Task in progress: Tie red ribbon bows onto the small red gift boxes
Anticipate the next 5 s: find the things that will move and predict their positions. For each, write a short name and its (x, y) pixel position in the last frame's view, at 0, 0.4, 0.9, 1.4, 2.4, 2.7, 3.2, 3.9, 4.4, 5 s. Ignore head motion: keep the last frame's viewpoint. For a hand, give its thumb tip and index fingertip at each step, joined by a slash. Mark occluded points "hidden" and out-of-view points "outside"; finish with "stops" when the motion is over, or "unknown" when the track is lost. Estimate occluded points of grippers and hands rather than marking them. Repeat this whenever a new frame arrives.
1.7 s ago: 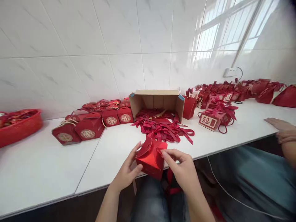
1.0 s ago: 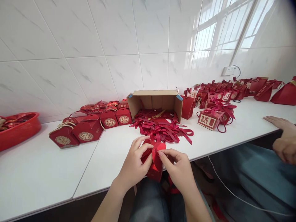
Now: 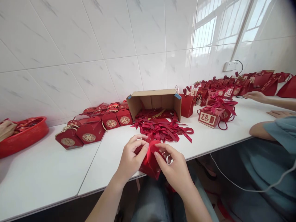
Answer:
small red gift box with round gold emblem: (152, 162) (149, 163) (149, 161) (147, 162) (144, 166) (147, 162) (147, 162) (145, 163) (146, 160) (138, 167)
red satin ribbon: (152, 147) (149, 141) (176, 148) (164, 169) (137, 148) (138, 147) (150, 153) (150, 150) (148, 146) (140, 144)
left hand: (147, 144)/(150, 150) (144, 137)/(148, 141) (137, 152)/(138, 150) (131, 148)/(131, 149) (134, 142)/(133, 150) (118, 150)/(116, 156) (133, 159)/(135, 172) (110, 141)/(115, 136) (105, 138)/(107, 138) (121, 101)/(130, 101)
right hand: (157, 153)/(154, 147) (150, 147)/(148, 142) (191, 147)/(190, 144) (178, 139)/(167, 151) (138, 144)/(138, 151) (166, 145)/(165, 151) (164, 179)/(159, 173) (184, 143)/(185, 144) (189, 128)/(189, 130) (154, 102)/(152, 102)

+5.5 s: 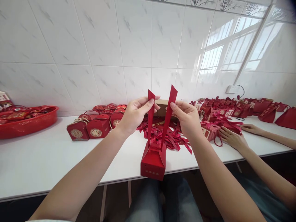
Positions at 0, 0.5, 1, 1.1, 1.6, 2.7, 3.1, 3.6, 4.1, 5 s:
small red gift box with round gold emblem: (154, 160) (154, 159) (159, 158) (160, 158) (159, 159) (158, 159) (160, 158) (157, 161) stops
red satin ribbon: (155, 144) (156, 143) (159, 141) (160, 141) (164, 120) (162, 132) (161, 130) (155, 150) (156, 152) (157, 152)
left hand: (156, 99)/(160, 97) (157, 94)/(161, 93) (155, 94)/(159, 91) (157, 95)/(162, 93) (167, 93)/(172, 103) (151, 107)/(162, 113) (142, 124)/(136, 111) (126, 155)/(126, 153) (155, 154)/(147, 147) (153, 154)/(148, 149)
right hand: (172, 103)/(169, 104) (171, 106)/(168, 106) (170, 102)/(169, 104) (170, 102)/(169, 104) (161, 107)/(162, 112) (170, 129)/(164, 129) (188, 123)/(184, 123) (187, 144)/(187, 138) (160, 148)/(167, 150) (172, 147)/(174, 155)

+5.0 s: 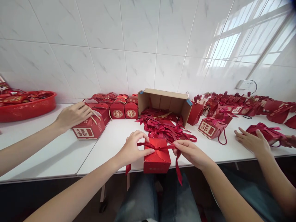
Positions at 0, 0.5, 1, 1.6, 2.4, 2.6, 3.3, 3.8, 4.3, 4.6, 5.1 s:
red satin ribbon: (157, 148) (159, 144) (158, 144) (155, 143) (155, 143) (156, 143) (156, 144) (155, 142) (153, 145) stops
left hand: (153, 150)/(147, 144) (165, 138)/(161, 139) (154, 141)/(146, 141) (152, 143)/(150, 144) (152, 142)/(151, 144) (155, 144)/(153, 144) (151, 144)/(151, 147) (153, 143)/(153, 135) (151, 143)/(151, 145) (150, 142)/(150, 144) (148, 143)/(152, 144)
right hand: (175, 144)/(176, 153) (164, 143)/(166, 140) (163, 144)/(159, 148) (158, 143)/(155, 144) (159, 142)/(158, 144) (159, 142)/(163, 137) (159, 145)/(157, 146) (157, 144)/(154, 149) (159, 147)/(155, 144) (161, 148)/(159, 138) (158, 141)/(154, 136)

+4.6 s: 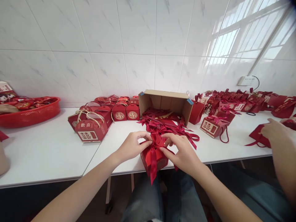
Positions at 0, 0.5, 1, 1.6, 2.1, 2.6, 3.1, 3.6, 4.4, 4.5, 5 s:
left hand: (151, 142)/(152, 144) (150, 143)/(154, 144) (150, 140)/(152, 141) (155, 144)/(150, 146) (155, 143)/(148, 143) (159, 143)/(149, 143) (160, 146)/(155, 144) (159, 143)/(152, 146) (160, 146)/(154, 145) (154, 139)/(152, 136) (140, 154)/(140, 147)
right hand: (163, 148)/(161, 138) (160, 140)/(155, 136) (164, 149)/(148, 152) (164, 151)/(148, 152) (163, 143)/(153, 140) (162, 138)/(164, 136) (164, 135)/(169, 135) (163, 139)/(171, 148) (167, 139)/(171, 147) (172, 137)/(170, 146) (164, 169)/(170, 137)

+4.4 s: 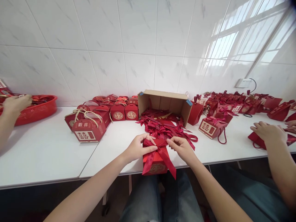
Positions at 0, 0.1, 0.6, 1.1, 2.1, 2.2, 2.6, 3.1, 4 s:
small red gift box with round gold emblem: (155, 159) (155, 158) (155, 158) (155, 158) (156, 164) (156, 164) (156, 165) (155, 165) (155, 163)
red satin ribbon: (157, 146) (157, 146) (155, 147) (155, 151) (151, 150) (151, 150) (150, 150) (148, 150) (152, 152)
left hand: (158, 147)/(152, 146) (153, 140)/(151, 137) (138, 155)/(138, 148) (138, 150)/(140, 145) (144, 146)/(146, 147) (144, 145)/(145, 147) (143, 145)/(145, 147) (141, 145)/(146, 147) (141, 146)/(141, 138)
right hand: (166, 140)/(170, 148) (171, 138)/(169, 147) (162, 171)/(169, 138) (156, 175)/(164, 143) (156, 150)/(157, 153) (156, 150)/(157, 153) (156, 154)/(156, 154) (156, 154)/(156, 154) (167, 138)/(167, 138)

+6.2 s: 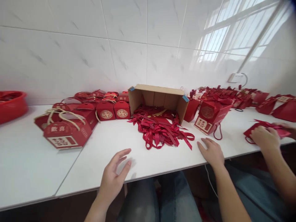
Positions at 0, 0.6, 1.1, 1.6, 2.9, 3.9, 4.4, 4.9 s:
red gift box with gold rope handles: (68, 132) (59, 133) (104, 117) (128, 127) (130, 123) stops
red satin ribbon: hidden hidden hidden (156, 121) (165, 85) (158, 94) (155, 116) hidden
left hand: (127, 160)/(127, 151) (72, 132)/(33, 127) (106, 121)/(86, 105) (127, 131)/(122, 115) (120, 99)/(124, 94) unknown
right hand: (198, 143)/(201, 140) (199, 144)/(201, 141) (199, 144)/(201, 141) (161, 124)/(157, 121) (168, 71)/(166, 77) (180, 69)/(173, 71) (169, 76)/(171, 77) (152, 80)/(150, 80)

